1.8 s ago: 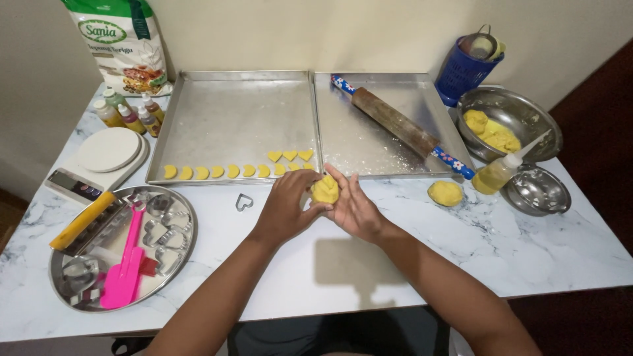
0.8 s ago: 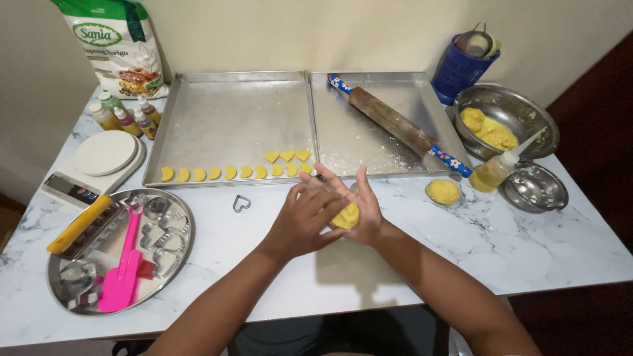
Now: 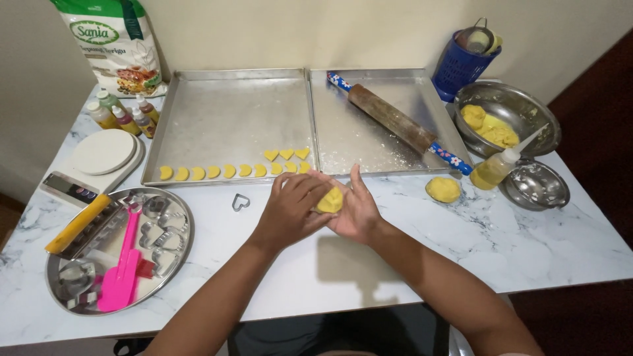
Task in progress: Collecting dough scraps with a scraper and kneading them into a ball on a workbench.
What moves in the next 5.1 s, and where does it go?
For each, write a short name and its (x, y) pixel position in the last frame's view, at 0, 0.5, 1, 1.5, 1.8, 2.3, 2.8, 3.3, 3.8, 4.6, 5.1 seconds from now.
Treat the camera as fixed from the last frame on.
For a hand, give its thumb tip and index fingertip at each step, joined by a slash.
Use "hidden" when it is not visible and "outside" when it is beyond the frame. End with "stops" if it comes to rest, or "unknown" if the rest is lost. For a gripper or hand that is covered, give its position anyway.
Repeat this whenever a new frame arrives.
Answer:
smaller yellow dough ball: (330, 200) (360, 198) (343, 171) (348, 181) (366, 168) (373, 188) (358, 184) (369, 180) (369, 188) (306, 198) (308, 194)
left hand: (333, 218)/(329, 187) (313, 194)/(305, 162) (262, 164)/(259, 139) (260, 164)/(260, 142) (262, 165)/(262, 142) (264, 165)/(265, 144) (266, 165)/(267, 144) (264, 165)/(266, 144) (266, 165)/(268, 145) (322, 217)/(322, 175) (321, 212)/(320, 177)
right hand: (358, 165)/(308, 171) (368, 159)/(361, 199) (361, 161)/(340, 155) (359, 160)/(338, 155) (381, 146)/(358, 147) (390, 140)/(388, 179) (373, 155)/(360, 172) (380, 146)/(367, 159) (380, 148)/(377, 178) (328, 189)/(314, 176) (318, 200)/(309, 191)

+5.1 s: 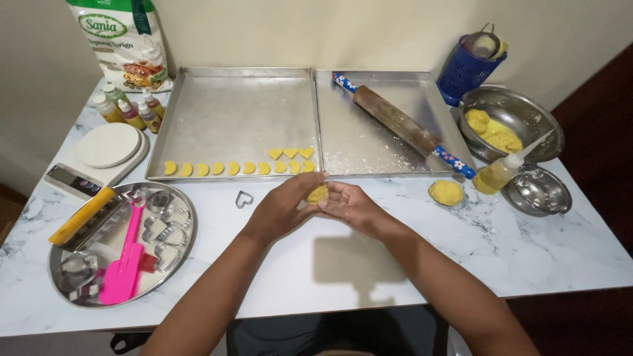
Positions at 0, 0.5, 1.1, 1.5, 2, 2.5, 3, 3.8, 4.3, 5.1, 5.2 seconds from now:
smaller yellow dough ball: (318, 194) (322, 190) (325, 185) (327, 190) (380, 178) (421, 180) (419, 189) stops
larger yellow dough ball: (446, 193) (446, 193) (446, 193) (446, 193) (446, 193) (442, 190) (438, 188) (400, 180) (349, 189) (362, 196) (362, 197)
left hand: (324, 212)/(324, 176) (320, 203)/(325, 178) (319, 196)/(319, 177) (324, 208)/(320, 180) (310, 191)/(313, 170) (306, 185)/(311, 168) (309, 184)/(312, 169) (303, 186)/(309, 168) stops
right hand: (321, 199)/(312, 191) (326, 203)/(324, 184) (321, 197)/(319, 173) (328, 186)/(315, 182) (373, 192)/(368, 173) (407, 193)/(413, 173) (431, 207)/(434, 177) (405, 191)/(382, 167) (355, 164)/(336, 175) (361, 159)/(357, 196) (361, 161)/(358, 198)

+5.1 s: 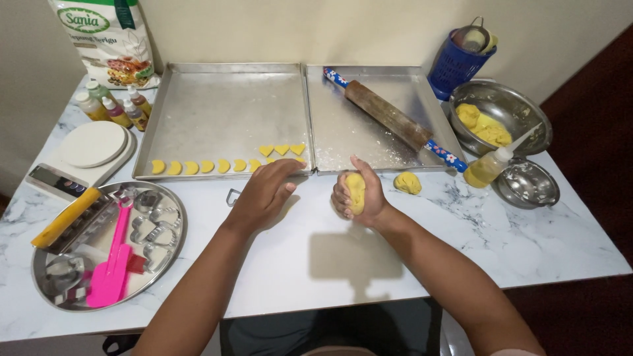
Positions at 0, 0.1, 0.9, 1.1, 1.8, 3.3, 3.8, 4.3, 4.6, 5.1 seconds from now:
larger yellow dough ball: (355, 192) (355, 193) (362, 179) (368, 187) (358, 152) (367, 171) (375, 187) (367, 153) (367, 176) (373, 186)
right hand: (353, 156)/(350, 193) (354, 158)/(351, 194) (377, 143)/(354, 158) (375, 143)/(365, 175) (374, 153)/(352, 149) (384, 141)/(364, 146) (386, 141)/(381, 176) (382, 135)/(350, 144) (381, 143)/(360, 155) (380, 144)/(373, 178)

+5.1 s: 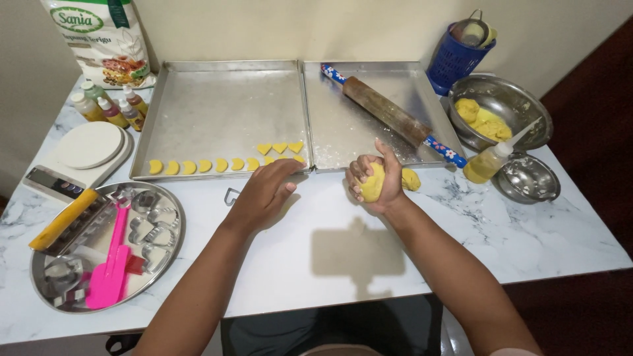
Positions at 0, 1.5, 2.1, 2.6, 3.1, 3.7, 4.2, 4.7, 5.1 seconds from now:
larger yellow dough ball: (372, 183) (236, 176) (265, 163) (308, 185) (311, 190) (313, 181) (313, 190) (315, 186) (313, 201)
left hand: (296, 181)/(301, 164) (222, 154)/(237, 163) (259, 155)/(270, 146) (318, 191)/(313, 170) (319, 202)/(318, 178) (314, 192)/(308, 170) (310, 197)/(309, 182) (314, 198)/(315, 177) (309, 198)/(313, 190)
right hand: (379, 140)/(373, 175) (324, 220)/(343, 180) (343, 212)/(346, 172) (311, 207)/(307, 190) (312, 210)/(319, 195) (315, 197)/(315, 181) (314, 207)/(316, 181) (320, 197)/(319, 186) (341, 163)/(307, 181)

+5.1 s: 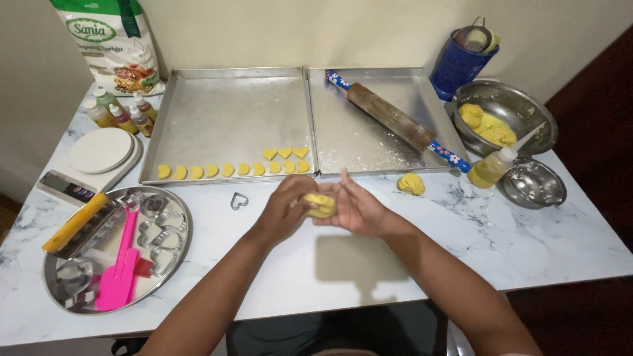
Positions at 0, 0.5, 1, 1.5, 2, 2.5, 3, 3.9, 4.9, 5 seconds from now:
larger yellow dough ball: (318, 205) (336, 201) (343, 193) (371, 194) (340, 186) (335, 191) stops
left hand: (314, 202)/(319, 193) (315, 194)/(316, 164) (299, 184)/(315, 164) (302, 185)/(317, 166) (330, 200)/(325, 183) (324, 196)/(323, 188) (325, 195)/(322, 190) (321, 192)/(326, 178) (322, 197)/(327, 177) (326, 204)/(325, 175)
right hand: (346, 167)/(312, 185) (330, 188)/(311, 186) (352, 164)/(326, 176) (368, 158)/(372, 189) (357, 168)/(342, 172) (349, 178)/(338, 180) (348, 180)/(338, 180) (350, 173)/(339, 175) (341, 183)/(343, 165) (342, 185)/(341, 167)

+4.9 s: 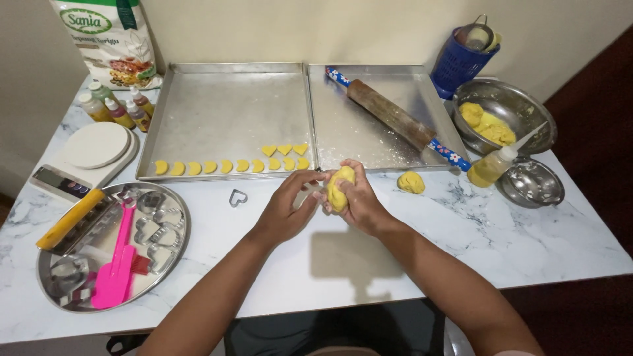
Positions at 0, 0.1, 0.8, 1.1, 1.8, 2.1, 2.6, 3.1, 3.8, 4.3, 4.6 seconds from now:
larger yellow dough ball: (340, 189) (338, 191) (329, 206) (328, 203) (326, 186) (330, 181) (330, 199) (333, 203) (330, 202) (347, 197) (362, 192)
left hand: (321, 196)/(326, 176) (325, 203)/(324, 174) (337, 214)/(339, 177) (328, 212)/(331, 170) (331, 211)/(317, 157) (332, 218)/(320, 159) (330, 227)/(331, 180) (334, 221)/(334, 185) (326, 208)/(328, 185) (312, 194)/(300, 154) (310, 192)/(304, 157)
right hand: (339, 182)/(341, 164) (340, 183)/(340, 166) (351, 180)/(322, 175) (348, 184)/(331, 168) (327, 179)/(313, 180) (337, 174)/(316, 178) (355, 160)/(305, 182) (340, 169)/(309, 181) (332, 177)/(311, 186) (338, 174)/(333, 189) (360, 163)/(357, 190)

